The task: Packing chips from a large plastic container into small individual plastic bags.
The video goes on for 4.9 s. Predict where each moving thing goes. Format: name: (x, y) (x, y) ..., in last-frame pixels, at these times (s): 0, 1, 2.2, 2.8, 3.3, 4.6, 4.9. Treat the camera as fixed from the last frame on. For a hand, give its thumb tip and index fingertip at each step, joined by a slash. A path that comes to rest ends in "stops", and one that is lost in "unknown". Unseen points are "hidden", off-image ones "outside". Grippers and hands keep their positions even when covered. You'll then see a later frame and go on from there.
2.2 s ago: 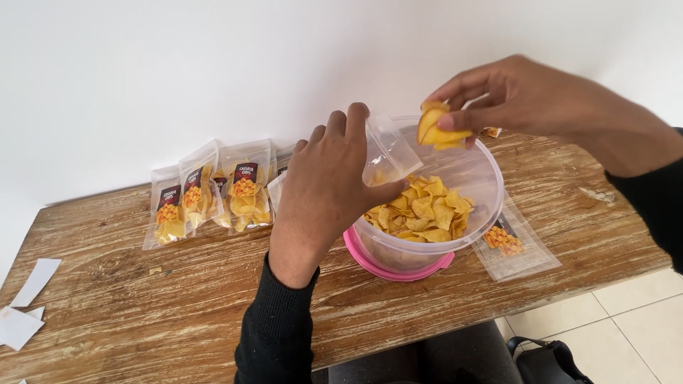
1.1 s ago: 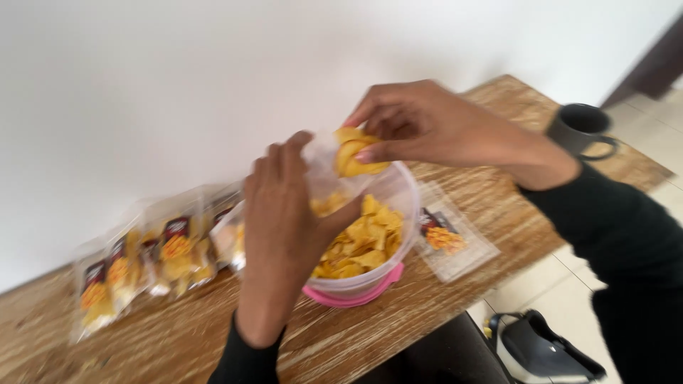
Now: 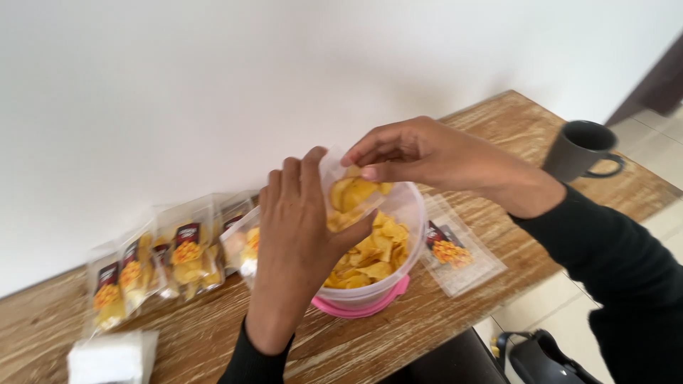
clear cassava chips pouch: (333, 208) (282, 233) (291, 232) (290, 233) (309, 222) (294, 206) (257, 211)
handful of yellow chips: hidden hidden hidden hidden (349, 170) (293, 198) (253, 206)
left hand: (372, 219)/(324, 156) (318, 250)/(261, 210) (328, 253)/(265, 203) (329, 257)/(266, 210) (341, 243)/(278, 179) (332, 222)/(280, 161) (296, 210)/(232, 169)
right hand: (366, 175)/(345, 171) (342, 280)/(321, 251) (365, 271)/(309, 265) (361, 269)/(341, 278) (349, 173)/(337, 158) (334, 155)/(311, 143) (352, 275)/(314, 248)

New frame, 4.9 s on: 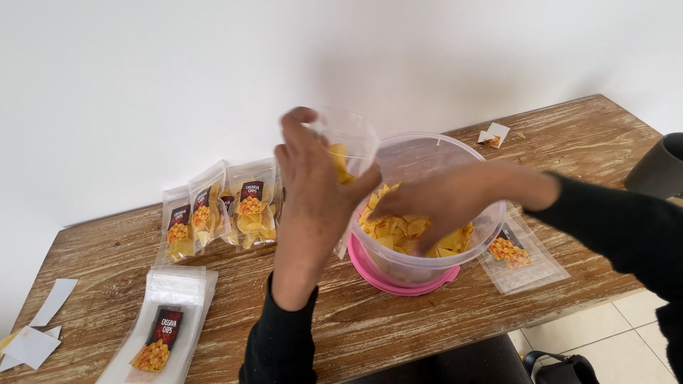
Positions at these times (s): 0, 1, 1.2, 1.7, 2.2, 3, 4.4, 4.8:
clear cassava chips pouch: (339, 169) (383, 183) (378, 176) (354, 181) (385, 272) (381, 377) (230, 247) (232, 205)
handful of yellow chips: hidden (409, 147) (385, 170) (361, 178) hidden hidden hidden hidden
left hand: (375, 174)/(325, 124) (416, 203)/(381, 134) (418, 198)/(369, 130) (399, 182)/(343, 135) (395, 349)/(209, 281) (389, 371)/(370, 356) (123, 319)/(25, 319) (185, 327)/(138, 323)
right hand: (413, 249)/(375, 219) (406, 165)/(381, 152) (409, 145)/(382, 129) (419, 155)/(365, 163) (445, 274)/(437, 271) (411, 370)/(399, 352) (197, 281)/(236, 210) (219, 189)/(256, 160)

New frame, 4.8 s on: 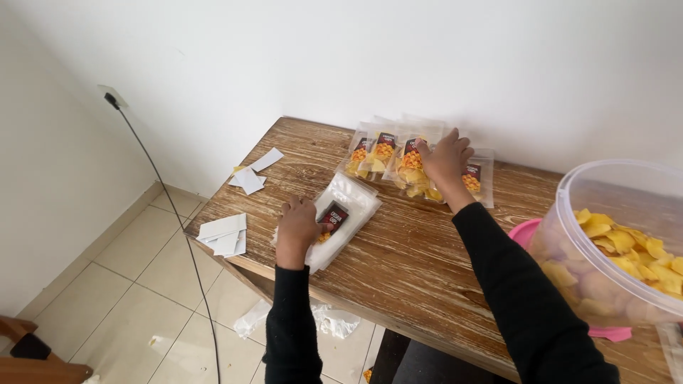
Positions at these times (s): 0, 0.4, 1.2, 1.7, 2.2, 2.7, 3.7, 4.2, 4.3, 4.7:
clear cassava chips pouch: (332, 220) (341, 229) outside outside outside outside outside outside outside outside
stack of empty labeled plastic pouches: (332, 222) (343, 230) outside outside outside stops
left hand: (335, 230)/(307, 209) (349, 235)/(314, 211) outside outside outside outside outside outside outside outside
right hand: (415, 143)/(454, 134) (334, 241)/(364, 231) outside outside outside outside outside outside outside outside

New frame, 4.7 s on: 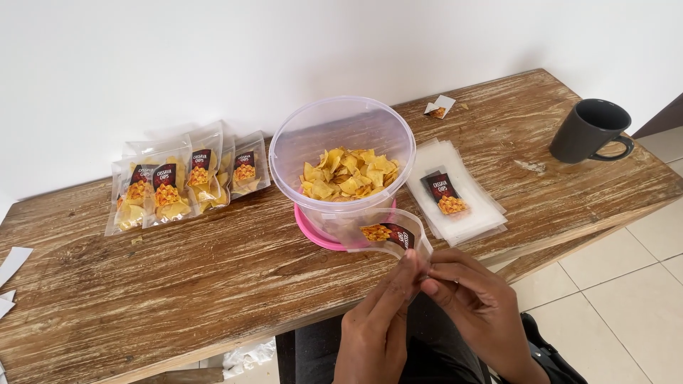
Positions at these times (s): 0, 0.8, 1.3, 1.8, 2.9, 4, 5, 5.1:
clear cassava chips pouch: (393, 235) (405, 232) (413, 253) (397, 245) (282, 104) (311, 124) (317, 115) (316, 115)
handful of yellow chips: hidden hidden hidden hidden (351, 178) (349, 96) (345, 88) (341, 82)
left hand: (410, 294)/(413, 256) (424, 287)/(411, 305) (442, 304)/(443, 313) (411, 275)/(410, 215) (312, 123)/(277, 59) (336, 152)/(304, 94) (344, 138)/(311, 81) (345, 140)/(310, 81)
right hand: (426, 287)/(418, 276) (434, 307)/(439, 304) (440, 310)/(414, 278) (426, 292)/(391, 275) (355, 199)/(333, 183) (333, 105)/(333, 86) (360, 76)/(348, 73) (367, 83)/(348, 67)

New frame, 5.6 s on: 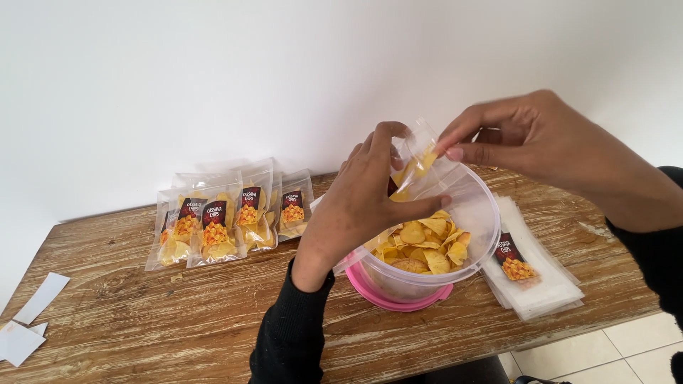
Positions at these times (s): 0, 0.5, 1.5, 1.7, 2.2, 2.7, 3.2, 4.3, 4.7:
clear cassava chips pouch: (403, 179) (380, 191) (381, 187) (390, 193) (399, 180) (400, 178) (402, 189) (368, 188) (365, 185)
handful of yellow chips: hidden hidden (443, 185) (459, 143) (424, 152) (422, 150) (408, 179) hidden hidden
left hand: (448, 207)/(410, 146) (406, 221)/(375, 170) (403, 221)/(372, 163) (410, 218)/(378, 156) (426, 205)/(391, 138) (441, 202)/(401, 139) (444, 221)/(421, 155) (386, 222)/(370, 162) (386, 216)/(365, 161)
right hand: (452, 158)/(434, 154) (430, 265)/(407, 233) (446, 187)/(433, 185) (458, 144)/(451, 132) (449, 155)/(420, 139) (455, 147)/(434, 109) (441, 163)/(425, 157) (392, 267)/(375, 242) (395, 256)/(381, 246)

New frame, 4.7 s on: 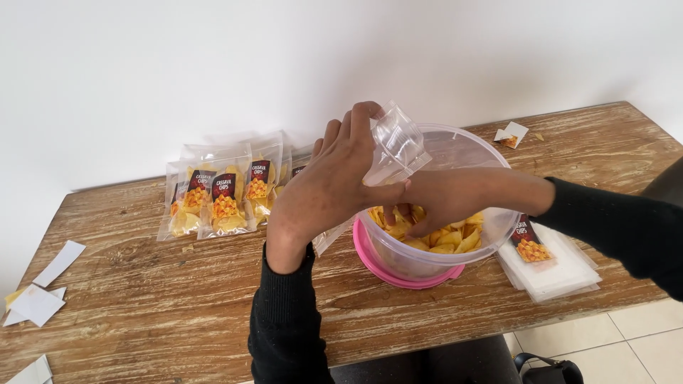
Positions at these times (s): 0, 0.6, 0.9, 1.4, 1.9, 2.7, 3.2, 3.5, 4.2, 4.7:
clear cassava chips pouch: (384, 160) (387, 161) (409, 165) (416, 166) (413, 156) (407, 148) (411, 153) (370, 300) (362, 369) (365, 383)
handful of yellow chips: hidden (458, 175) (473, 127) (459, 143) (440, 123) (414, 140) (413, 145) (369, 287) hidden hidden
left hand: (406, 194)/(386, 135) (408, 195)/(386, 133) (420, 198)/(399, 119) (430, 198)/(413, 124) (435, 181)/(413, 108) (438, 176)/(408, 104) (455, 169)/(392, 95) (401, 346)/(254, 277) (371, 358)/(357, 358) (386, 364)/(383, 353)
right hand: (410, 235)/(395, 225) (457, 173)/(437, 163) (466, 127)/(457, 108) (446, 139)/(441, 125) (456, 118)/(453, 94) (489, 69)/(477, 74) (452, 177)/(450, 153) (429, 294)/(404, 299) (400, 348)/(394, 338) (403, 362)/(398, 356)

